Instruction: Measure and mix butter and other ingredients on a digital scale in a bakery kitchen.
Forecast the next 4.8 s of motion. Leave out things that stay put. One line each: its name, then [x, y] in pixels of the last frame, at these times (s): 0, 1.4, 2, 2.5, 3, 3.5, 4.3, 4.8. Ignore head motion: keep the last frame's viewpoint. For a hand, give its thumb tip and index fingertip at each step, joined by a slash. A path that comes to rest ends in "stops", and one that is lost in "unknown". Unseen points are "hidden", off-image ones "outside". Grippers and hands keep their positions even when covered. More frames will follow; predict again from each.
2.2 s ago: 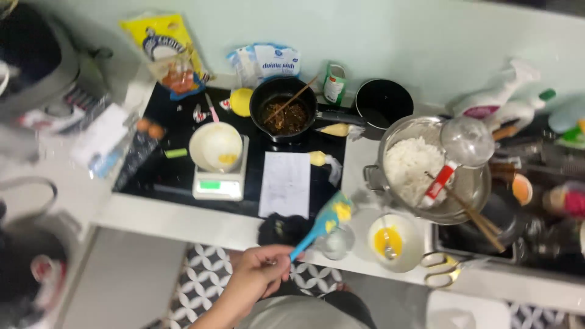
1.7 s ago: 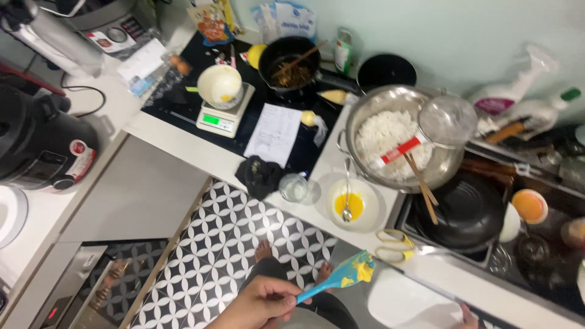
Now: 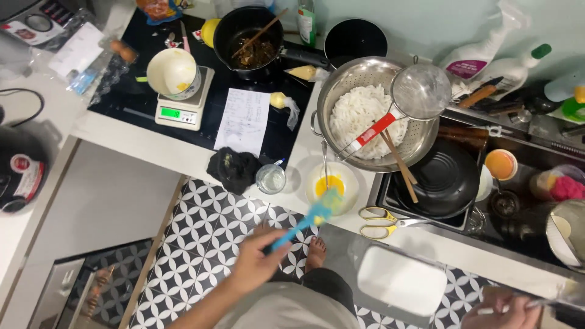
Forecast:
blue silicone spatula: [304, 223] [187, 122] [58, 94] [70, 92] [73, 100] stops
metal spoon with butter: hidden [234, 117] [97, 106] [91, 97] stops
black cloth: [234, 169] [234, 169] [234, 169] [234, 169] [199, 171] [183, 164] [157, 167] [187, 184]
left hand: [291, 247]/[292, 238] [188, 155]/[187, 156] [45, 107]/[40, 97] [55, 108]/[54, 86] [65, 102]/[63, 89] [174, 165]/[188, 158] [153, 139]/[175, 152] [197, 181]/[200, 182]

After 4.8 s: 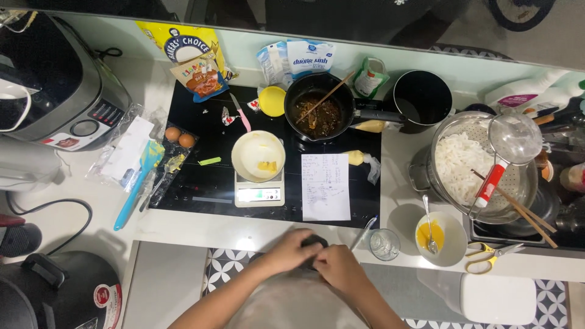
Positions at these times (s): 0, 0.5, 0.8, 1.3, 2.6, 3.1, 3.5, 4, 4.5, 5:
black cloth: [312, 250] [318, 243] [319, 237] [329, 241] [307, 229] stops
white and blue sugar bag: [310, 58] [310, 58] [310, 58] [310, 58] [300, 39] [289, 104] [220, 125] [223, 130] [224, 147] [228, 147]
left hand: [318, 245]/[317, 244] [303, 251]/[324, 250] [305, 246]/[325, 243] [326, 252]/[329, 235] [268, 227]/[267, 201] [272, 219]/[271, 194] [253, 177]/[252, 152] [210, 158]/[213, 144] [216, 159]/[204, 152] [219, 157]/[209, 150]
right hand: [314, 262]/[318, 266] [318, 257]/[323, 238] [323, 251]/[327, 240] [354, 203]/[330, 201] [320, 30]/[321, 25] [307, 76]/[309, 74] [241, 103]/[239, 93] [254, 110]/[257, 101] [258, 143]/[257, 138] [255, 149]/[256, 140]

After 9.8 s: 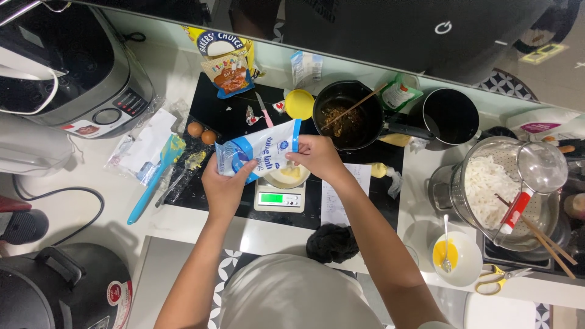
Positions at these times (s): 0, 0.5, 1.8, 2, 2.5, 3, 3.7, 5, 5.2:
white and blue sugar bag: [259, 151] [258, 150] [241, 140] [247, 121] [341, 66] [339, 69] [339, 69] hidden hidden
left hand: [254, 162]/[244, 153] [254, 162]/[244, 154] [240, 157]/[237, 151] [243, 160]/[247, 157] [202, 218]/[205, 217] unknown
right hand: [287, 157]/[287, 149] [287, 157]/[287, 149] [278, 139]/[277, 136] [281, 106]/[281, 104] [367, 53]/[369, 50] [335, 94]/[333, 87] [277, 149]/[272, 136] unknown

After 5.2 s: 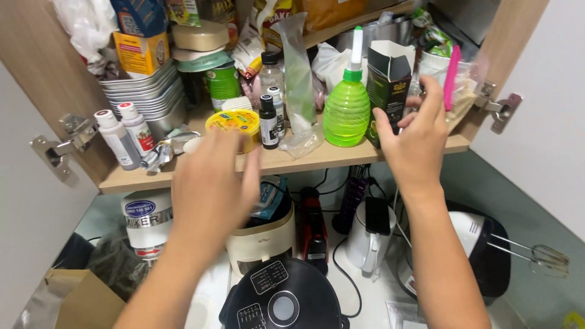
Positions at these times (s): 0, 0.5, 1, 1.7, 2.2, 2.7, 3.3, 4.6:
round yellow tub: [234, 129] [205, 115] [191, 129] stops
small black bottle: [269, 122] [269, 122] [190, 90] [178, 86] stops
green spray bottle: [347, 106] [347, 106] [336, 104] [330, 104] stops
white paper cupcake liner: [192, 145] hidden hidden [181, 145] [220, 99] [212, 90] [143, 147] [231, 108]
stack of white cupcake liners: [239, 104] [239, 104] [239, 104] [239, 104] [239, 104] [239, 104] hidden [228, 141]
crumpled clear plastic wrapper: [302, 142] [302, 142] [302, 142] [286, 141] [308, 124] [310, 135] stops
black open-top carton: [388, 90] [383, 77] [369, 90] stops
left hand: [263, 163]/[248, 157] [217, 132]/[198, 113] [214, 94]/[184, 81] [183, 159]/[173, 145] [221, 98]/[217, 90] [217, 91]/[210, 81] [142, 159]/[131, 149] [219, 124]/[218, 115]
right hand: [377, 111]/[421, 77] [363, 117]/[413, 79] [322, 122]/[340, 88] [281, 154]/[280, 129] [304, 147]/[302, 137] [238, 164]/[247, 138] [247, 105]/[248, 78] [227, 154]/[239, 86]

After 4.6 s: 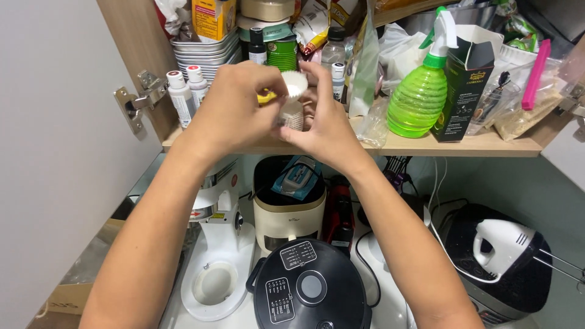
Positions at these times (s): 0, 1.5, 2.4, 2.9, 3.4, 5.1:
green spray bottle: [419, 96] [407, 87] [300, 87] [321, 78] stops
crumpled clear plastic wrapper: [373, 125] [373, 125] [354, 128] [349, 140] hidden hidden
black open-top carton: [464, 85] [464, 85] [464, 85] [464, 85] [454, 76] hidden
left hand: [279, 99]/[279, 91] [295, 77]/[289, 62] [318, 108]/[281, 78] [342, 174]/[351, 138] [153, 37]/[144, 6] unknown
right hand: [278, 131]/[301, 65] [397, 67]/[447, 31] [343, 146]/[350, 115] [363, 191]/[366, 170] [425, 95]/[473, 76] [470, 90]/[492, 78]

